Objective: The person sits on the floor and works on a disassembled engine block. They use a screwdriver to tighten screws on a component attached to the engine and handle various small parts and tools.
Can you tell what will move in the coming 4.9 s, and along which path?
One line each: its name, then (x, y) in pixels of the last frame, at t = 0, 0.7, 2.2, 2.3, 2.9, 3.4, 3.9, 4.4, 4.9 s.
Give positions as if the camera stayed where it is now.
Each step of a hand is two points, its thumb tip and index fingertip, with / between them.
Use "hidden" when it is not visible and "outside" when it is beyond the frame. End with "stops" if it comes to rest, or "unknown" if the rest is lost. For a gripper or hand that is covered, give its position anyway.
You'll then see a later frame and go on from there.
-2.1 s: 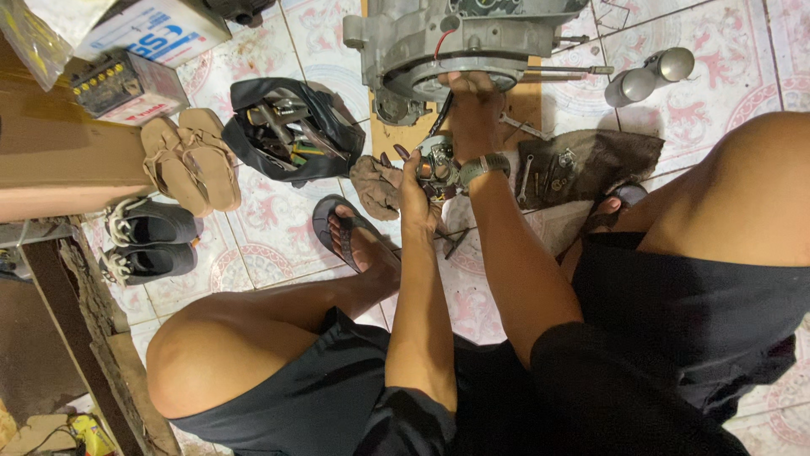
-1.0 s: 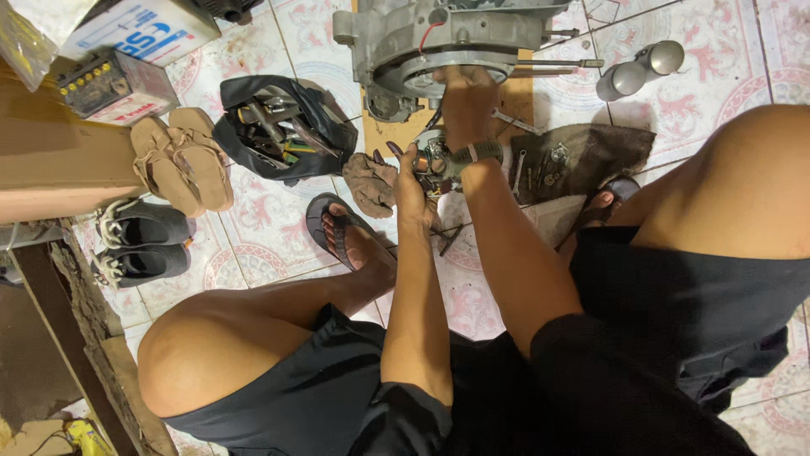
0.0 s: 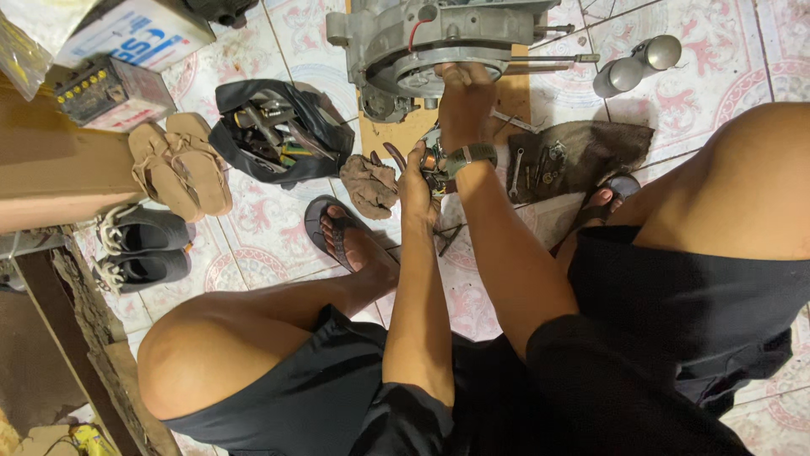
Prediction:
right hand: (448, 72)/(438, 68) (440, 86)/(453, 78) (452, 74)/(443, 95) (454, 75)/(445, 97) (450, 79)/(450, 97) (451, 71)/(442, 86) (452, 73)/(440, 83) (450, 78)/(441, 76) (445, 74)/(434, 78)

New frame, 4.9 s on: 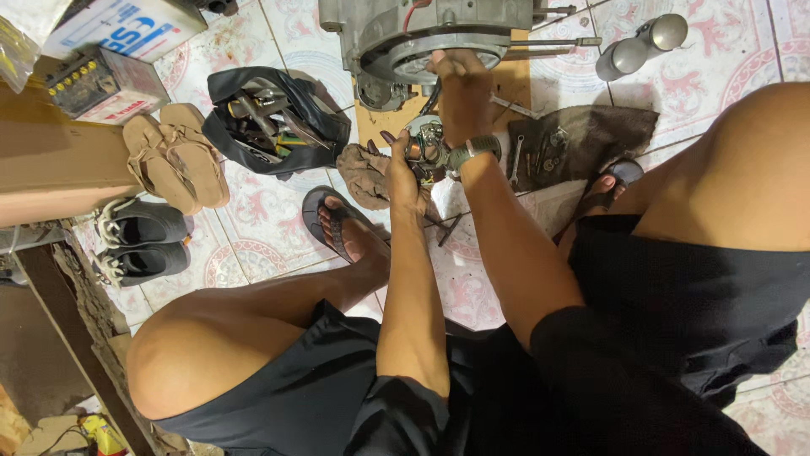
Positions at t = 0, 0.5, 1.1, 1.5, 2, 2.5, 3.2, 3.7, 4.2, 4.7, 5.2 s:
stator plate with copper coils: (428, 146) (429, 146) (431, 145) (432, 135) (452, 110) (459, 103) (453, 94) (439, 91) (434, 79) (436, 74) (447, 71)
left hand: (406, 132)/(420, 140) (406, 133)/(421, 135) (413, 128)/(424, 138) (408, 121)/(418, 118) (417, 104)/(435, 121) (431, 80)/(450, 87) (421, 66)/(440, 68) (404, 83)/(417, 87) (422, 97)/(431, 90) (433, 79)/(436, 70) (432, 70)/(440, 74)
right hand: (440, 58)/(430, 62) (443, 54)/(435, 70) (441, 57)/(437, 53) (441, 60)/(442, 57) (465, 128)/(468, 77) (450, 141)/(470, 60) (453, 129)/(462, 54) (450, 113)/(428, 64) (451, 83)/(434, 57) (439, 76)/(429, 56) (459, 85)/(472, 82)

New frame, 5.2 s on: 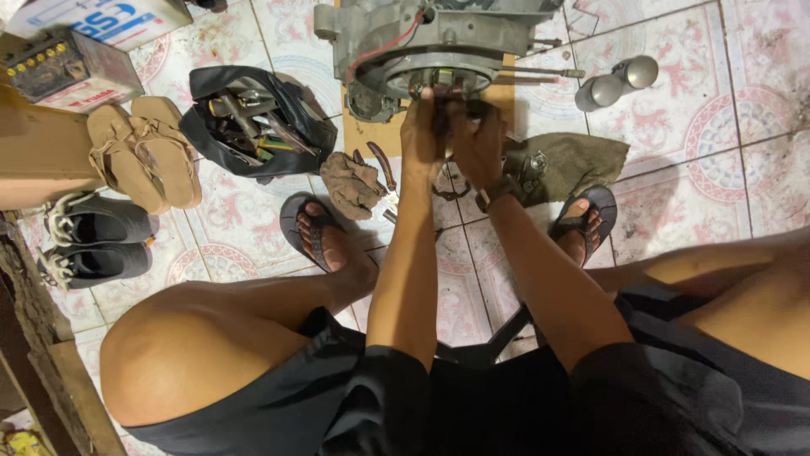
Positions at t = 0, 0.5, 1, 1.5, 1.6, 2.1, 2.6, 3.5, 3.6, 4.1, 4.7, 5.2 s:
left hand: (427, 86)/(433, 92) (425, 96)/(436, 94) (425, 93)/(436, 93) (414, 99)/(430, 98) (413, 97)/(430, 95) (401, 92)/(435, 91) (383, 114)/(397, 101) (411, 89)/(424, 91) (410, 88)/(426, 90) (411, 83)/(418, 84) (414, 83)/(416, 81) (416, 83)/(409, 82)
right hand: (453, 104)/(464, 102) (445, 88)/(437, 108) (432, 84)/(436, 112) (424, 86)/(431, 104) (422, 86)/(431, 107) (418, 79)/(426, 92) (421, 80)/(433, 102) (418, 83)/(431, 113) (421, 82)/(433, 108) (427, 87)/(442, 105) (427, 88)/(434, 105) (431, 84)/(441, 108)

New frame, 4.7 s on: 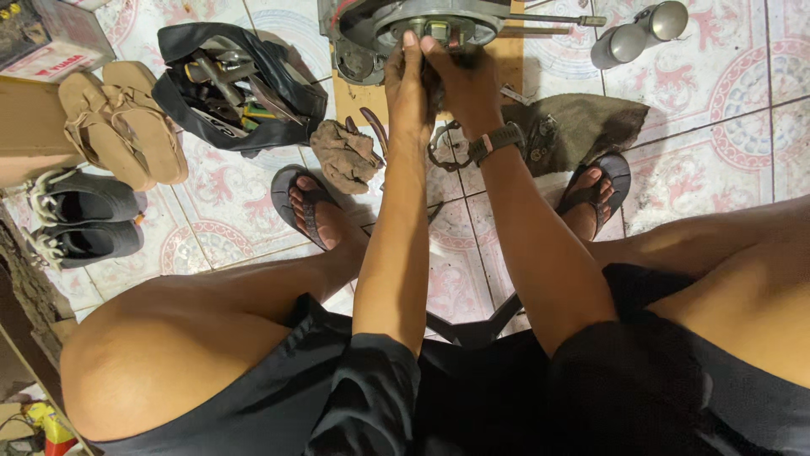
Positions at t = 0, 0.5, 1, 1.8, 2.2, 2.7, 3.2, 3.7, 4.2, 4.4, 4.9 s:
stator plate with copper coils: (435, 34) (436, 29) (430, 24) (432, 24) (430, 24) (429, 26) (434, 24) (442, 16) stops
left hand: (409, 39)/(413, 37) (411, 39)/(405, 38) (404, 26)/(404, 27) (411, 34)/(398, 29) (412, 34)/(397, 29) (400, 66)/(389, 45) (418, 18)/(432, 28) (412, 11)/(428, 42) (414, 14)/(432, 16) (416, 14)/(431, 17) (415, 16)/(422, 26)
right hand: (424, 45)/(432, 65) (429, 39)/(441, 68) (426, 25)/(435, 50) (426, 27)/(445, 57) (427, 23)/(437, 50) (431, 21)/(436, 48) (430, 23)/(446, 58) (500, 66)/(488, 40) (486, 19)/(491, 28) (499, 12)/(493, 22) (483, 37)/(497, 49)

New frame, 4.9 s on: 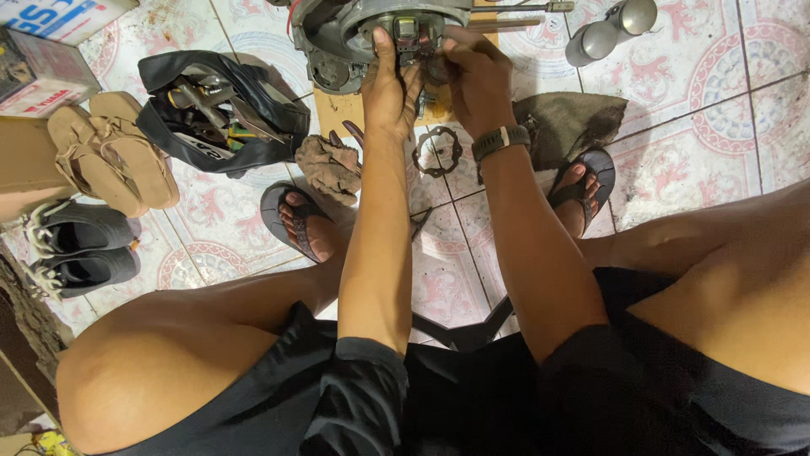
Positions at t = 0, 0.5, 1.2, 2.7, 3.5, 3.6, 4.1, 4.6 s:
left hand: (378, 35)/(391, 41) (382, 36)/(395, 34) (383, 38)/(401, 43) (384, 38)/(403, 41) (385, 42)/(403, 47) (387, 43)/(404, 51) (386, 45)/(404, 53) (386, 47)/(405, 44)
right hand: (449, 49)/(464, 60) (439, 48)/(444, 51) (435, 33)/(432, 28) (434, 24)/(435, 30) (429, 37)/(433, 36) (432, 38)/(430, 36) stops

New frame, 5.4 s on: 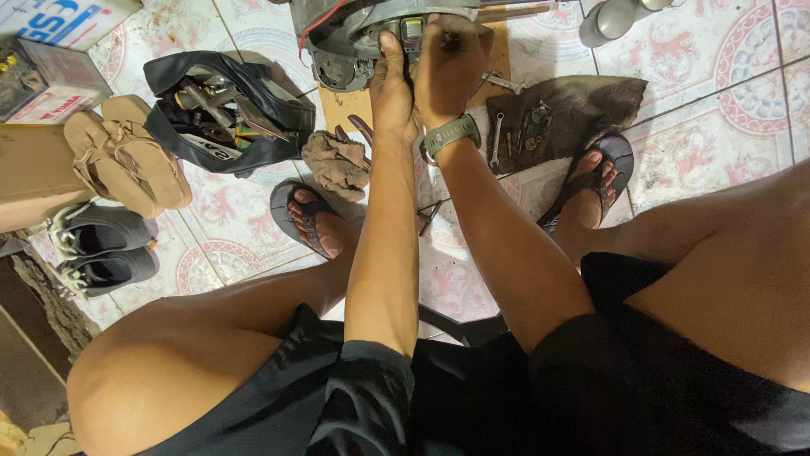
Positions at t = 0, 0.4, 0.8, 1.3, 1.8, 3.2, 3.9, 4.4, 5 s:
crumpled brown rag: (337, 163) (337, 163) (337, 163) (337, 163) (332, 181) stops
left hand: (386, 37)/(406, 34) (383, 39)/(402, 45) (382, 42)/(399, 39) (347, 51)/(385, 91) (350, 195)/(320, 184) (365, 180)/(362, 178) (358, 92)/(378, 102) (166, 108)/(169, 102) (178, 115)/(178, 114)
right hand: (437, 21)/(433, 24) (428, 23)/(434, 28) (433, 28)/(433, 31) (487, 44)/(474, 41) (502, 125)/(492, 136) (404, 206)/(412, 200) (427, 28)/(426, 38) (383, 76)/(387, 65) (248, 148)/(246, 147)

